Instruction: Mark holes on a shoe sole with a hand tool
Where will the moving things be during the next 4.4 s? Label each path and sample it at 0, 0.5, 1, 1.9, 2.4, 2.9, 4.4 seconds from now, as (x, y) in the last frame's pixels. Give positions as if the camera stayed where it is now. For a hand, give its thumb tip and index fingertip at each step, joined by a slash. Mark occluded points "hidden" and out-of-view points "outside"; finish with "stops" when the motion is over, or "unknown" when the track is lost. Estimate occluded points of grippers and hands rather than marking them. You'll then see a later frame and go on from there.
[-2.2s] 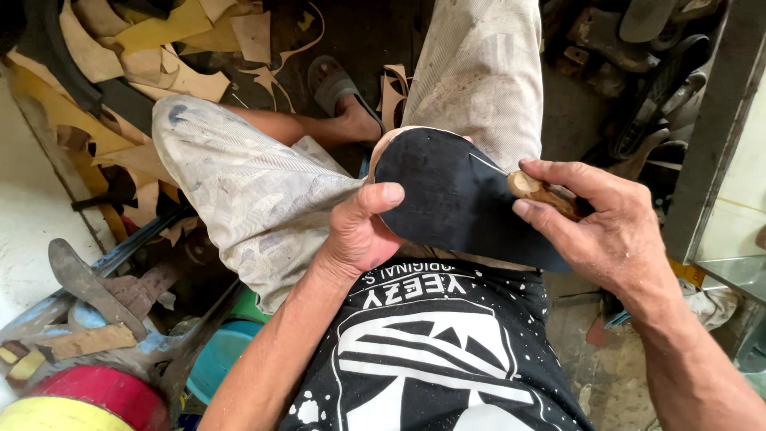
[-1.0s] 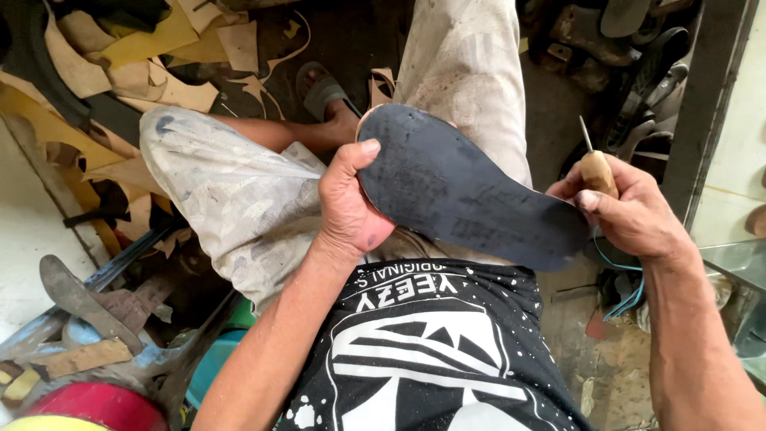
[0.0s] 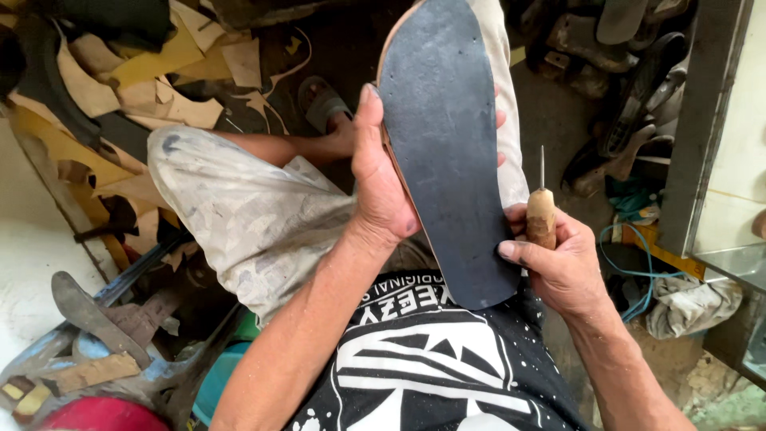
black shoe sole: (451, 156) (456, 145) (460, 143) (460, 148) stops
wooden-handled awl: (541, 213) (540, 209) (548, 203) (504, 186) (494, 181) (491, 181) (510, 182)
left hand: (368, 90)/(475, 84) (378, 81)/(485, 71) (391, 84)/(488, 71) (427, 140)/(423, 136) (424, 153)/(426, 158) (425, 155)/(422, 165) (426, 168)/(432, 124)
right hand: (503, 249)/(510, 217) (504, 241)/(511, 209) (517, 227)/(535, 181) (488, 206)/(505, 162) (479, 203)/(492, 158) (475, 204)/(488, 157) (502, 203)/(510, 163)

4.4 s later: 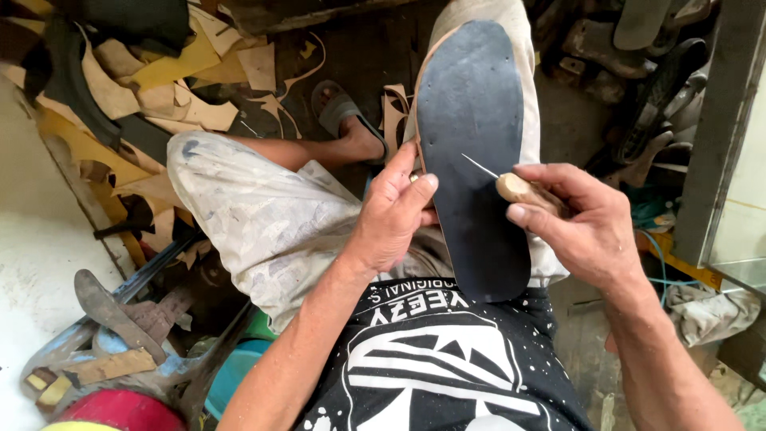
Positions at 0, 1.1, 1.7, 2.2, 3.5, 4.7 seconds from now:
wooden-handled awl: (521, 193) (543, 217) (567, 209) (563, 210) (564, 200) (568, 233)
left hand: (437, 178)/(443, 134) (448, 220)/(458, 191) (455, 220)/(463, 196) (455, 222)/(460, 185) (467, 254)/(472, 198) (459, 226)/(465, 183)
right hand: (512, 213)/(521, 174) (537, 235)/(548, 199) (564, 224)/(570, 193) (536, 247)/(559, 193) (526, 237)/(561, 180) (521, 277)/(570, 197)

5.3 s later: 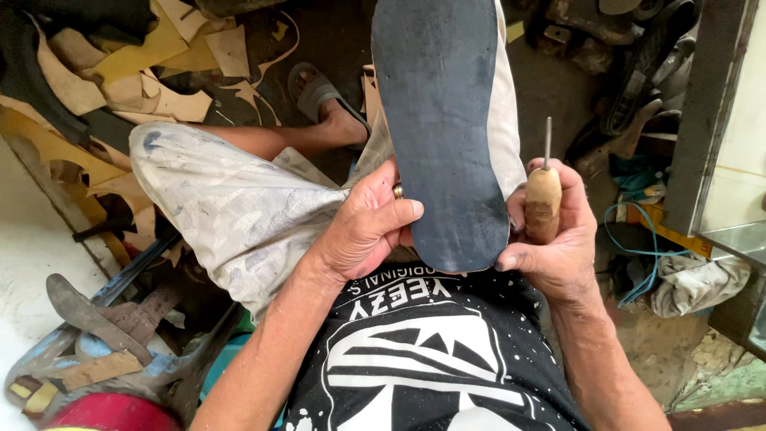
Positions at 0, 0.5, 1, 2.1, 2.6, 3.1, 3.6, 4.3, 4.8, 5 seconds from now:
black shoe sole: (442, 129) (438, 122) (439, 123) (459, 126) (458, 124) (459, 125) (459, 125) (461, 117) (459, 131) (453, 153)
wooden-handled awl: (543, 198) (534, 193) (530, 193) (553, 219) (549, 229) (550, 228) (550, 228) (560, 206) (569, 211) (574, 212)
left hand: (426, 208)/(433, 160) (426, 200)/(431, 144) (439, 190)/(440, 154) (467, 203)/(480, 181) (465, 202)/(478, 180) (465, 202)/(478, 176) (465, 202)/(477, 176) (467, 197)/(480, 175) (463, 217)/(475, 192) (452, 239)/(465, 215)
right hand: (493, 257)/(537, 163) (494, 247)/(531, 162) (489, 250)/(523, 166) (544, 244)/(553, 201) (539, 247)/(551, 206) (540, 247)/(550, 206) (539, 246)/(550, 206) (552, 225)/(544, 192) (569, 234)/(552, 199) (572, 236)/(562, 191)

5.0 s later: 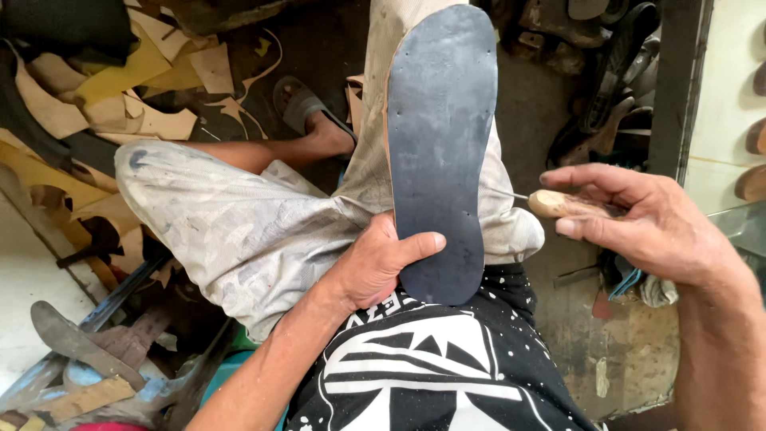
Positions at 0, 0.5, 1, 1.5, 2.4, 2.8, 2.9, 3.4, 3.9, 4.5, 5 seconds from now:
black shoe sole: (439, 153) (444, 151) (445, 149) (445, 147) (442, 138) (439, 134) (442, 137) (446, 138) (449, 145) stops
wooden-handled awl: (558, 205) (549, 193) (543, 188) (539, 188) (528, 193) (525, 191) (526, 192) (523, 209) (509, 235) stops
left hand: (443, 236)/(454, 213) (448, 234)/(454, 209) (448, 232)/(456, 209) (454, 225)/(456, 203) (418, 195)/(425, 163) (396, 173)/(418, 157) (392, 170)/(419, 161) (405, 182)/(422, 192) (407, 203)/(427, 183) (410, 208)/(427, 192) (410, 207)/(427, 191)
right hand: (558, 228)/(546, 186) (549, 213)/(553, 174) (539, 206)/(543, 168) (535, 207)/(537, 168) (521, 215)/(527, 174) (518, 213)/(524, 174) (519, 214)/(525, 174) (518, 231)/(522, 189) (505, 260)/(505, 217) (505, 261)/(505, 218) (498, 261)/(497, 219)

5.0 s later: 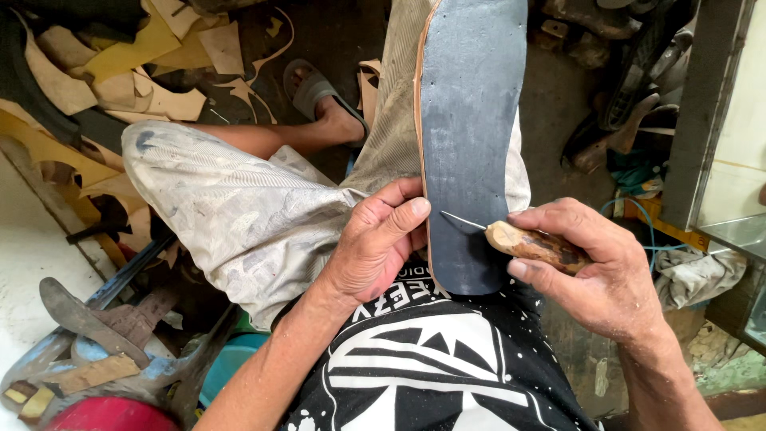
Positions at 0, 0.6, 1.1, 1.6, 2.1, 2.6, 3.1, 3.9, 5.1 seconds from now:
wooden-handled awl: (521, 242) (519, 243) (519, 244) (518, 242) (562, 239) (568, 238) (568, 237) (557, 230) (553, 229)
left hand: (422, 205)/(441, 188) (423, 205)/(438, 192) (425, 206)/(436, 195) (424, 206)/(434, 196) (427, 205)/(435, 190) (441, 215)/(446, 189) (440, 213)/(446, 189) (438, 214)/(447, 191) (431, 219)/(446, 194)
right hand: (511, 265)/(513, 221) (507, 266)/(510, 222) (510, 266)/(512, 223) (509, 266)/(511, 223) (553, 262)/(558, 220) (560, 257)/(565, 218) (558, 258)/(564, 218) (564, 248)/(551, 211) (541, 255)/(538, 208)

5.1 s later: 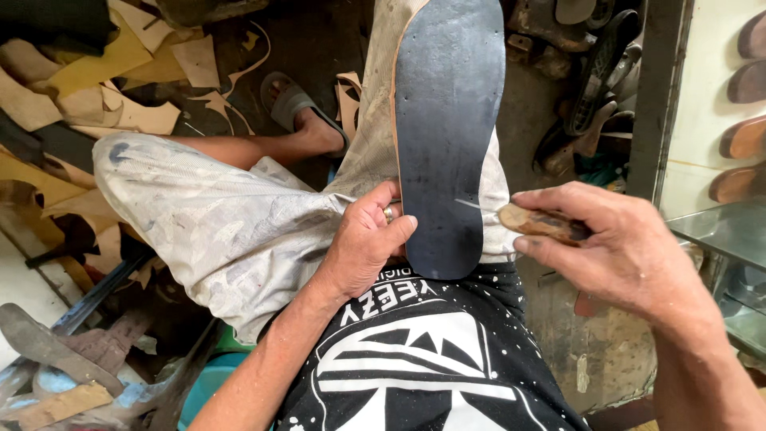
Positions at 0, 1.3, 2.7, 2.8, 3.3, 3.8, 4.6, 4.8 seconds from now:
wooden-handled awl: (530, 223) (481, 235) (488, 235) (489, 235) (489, 236) (486, 231) (501, 176) (494, 168)
left hand: (415, 219)/(428, 195) (414, 222)/(431, 200) (415, 226)/(435, 208) (415, 225)/(436, 209) (413, 225)/(403, 236) (413, 223)/(431, 211) (414, 169)/(419, 164) (416, 170)/(421, 150)
right hand: (520, 248)/(516, 204) (474, 256)/(474, 216) (481, 255)/(481, 217) (481, 255)/(481, 217) (481, 255)/(482, 218) (481, 252)/(479, 215) (492, 197)/(499, 158) (484, 189)/(491, 148)

